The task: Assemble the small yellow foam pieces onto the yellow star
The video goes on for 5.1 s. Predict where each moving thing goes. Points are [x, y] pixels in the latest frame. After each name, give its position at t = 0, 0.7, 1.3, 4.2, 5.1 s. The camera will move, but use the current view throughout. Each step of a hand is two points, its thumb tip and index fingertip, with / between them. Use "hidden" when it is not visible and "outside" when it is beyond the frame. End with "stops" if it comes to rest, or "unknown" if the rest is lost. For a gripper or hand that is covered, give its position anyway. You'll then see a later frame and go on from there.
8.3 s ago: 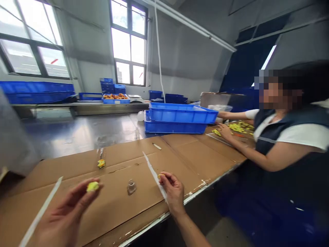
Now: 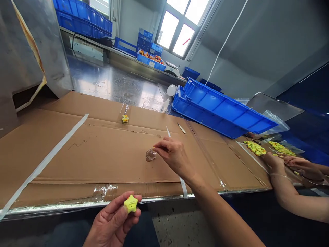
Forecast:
yellow foam star: hidden [131, 204] [131, 204] [131, 203] [131, 221]
small yellow foam piece: hidden hidden hidden [167, 165] [138, 212]
right hand: [155, 148]/[153, 151] [155, 148]/[153, 150] [156, 148]/[153, 150] [167, 161]/[167, 162] [137, 208]/[139, 210]

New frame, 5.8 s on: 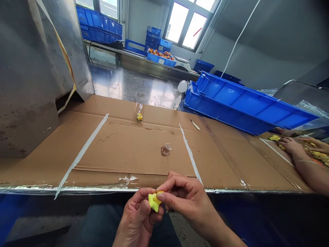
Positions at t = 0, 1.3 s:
left hand: [153, 200]/[155, 192] [161, 203]/[155, 193]

